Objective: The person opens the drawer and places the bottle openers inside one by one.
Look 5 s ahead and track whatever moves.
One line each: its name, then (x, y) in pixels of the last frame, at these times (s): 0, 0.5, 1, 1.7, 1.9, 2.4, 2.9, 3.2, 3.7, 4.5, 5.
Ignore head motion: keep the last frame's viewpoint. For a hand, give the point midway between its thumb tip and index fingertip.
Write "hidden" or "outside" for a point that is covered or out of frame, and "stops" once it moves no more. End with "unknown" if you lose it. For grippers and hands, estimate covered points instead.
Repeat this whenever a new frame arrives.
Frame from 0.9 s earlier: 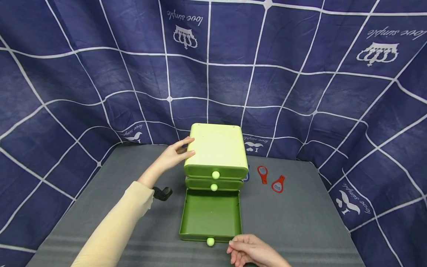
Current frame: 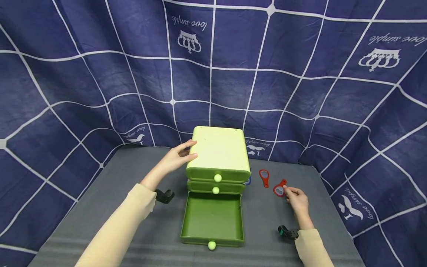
red bottle opener: (280, 188) (280, 187) (281, 186) (281, 186) (281, 186) (278, 188) (266, 198) (248, 208) (222, 218) (212, 224) (210, 226)
right hand: (286, 190) (284, 192) (281, 194) (283, 195) (283, 194) (280, 194) (269, 202) (252, 213) (224, 221) (213, 228) (213, 223)

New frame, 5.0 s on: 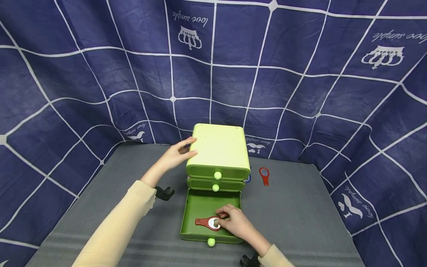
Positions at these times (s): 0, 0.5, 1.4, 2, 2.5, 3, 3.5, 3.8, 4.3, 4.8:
red bottle opener: (265, 176) (265, 176) (265, 176) (265, 176) (264, 177) (264, 176) (263, 177) (259, 181) (256, 194) (237, 205)
right hand: (213, 221) (239, 202) (263, 187) (268, 185) (269, 184) (268, 185) (265, 188) (262, 192) (260, 207) (243, 215)

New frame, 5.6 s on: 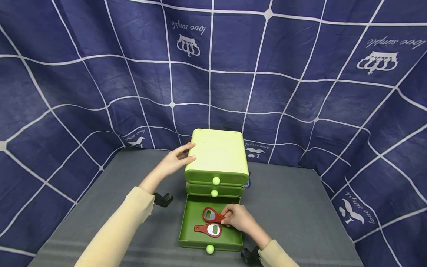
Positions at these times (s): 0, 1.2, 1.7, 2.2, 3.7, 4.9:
right hand: (218, 224) (218, 222) (240, 208) (251, 194) (242, 186) (252, 191)

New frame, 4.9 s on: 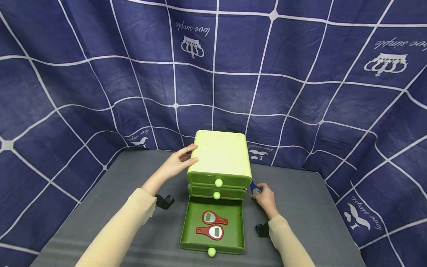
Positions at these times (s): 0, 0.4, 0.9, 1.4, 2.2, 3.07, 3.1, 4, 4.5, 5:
blue bottle opener: (255, 188) (256, 195) (262, 202) (255, 214) (216, 223) (213, 224) (212, 223) (211, 219) stops
right hand: (255, 194) (256, 199) (264, 207) (256, 217) (218, 227) (217, 227) (217, 227) outside (201, 265) (200, 258)

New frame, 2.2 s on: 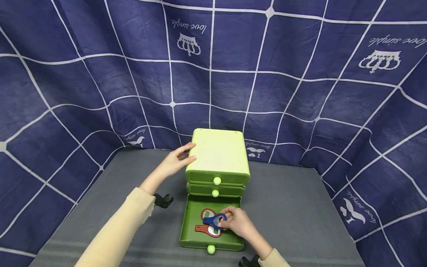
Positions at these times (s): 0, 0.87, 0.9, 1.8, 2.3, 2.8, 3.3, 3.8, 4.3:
green plastic drawer with round knob: (213, 222) (213, 222) (213, 222) (213, 222) (213, 222) (212, 222) (213, 216) (214, 207) (215, 202)
right hand: (216, 224) (216, 225) (216, 225) outside (200, 262) (200, 255) (204, 245) (205, 223) (207, 209)

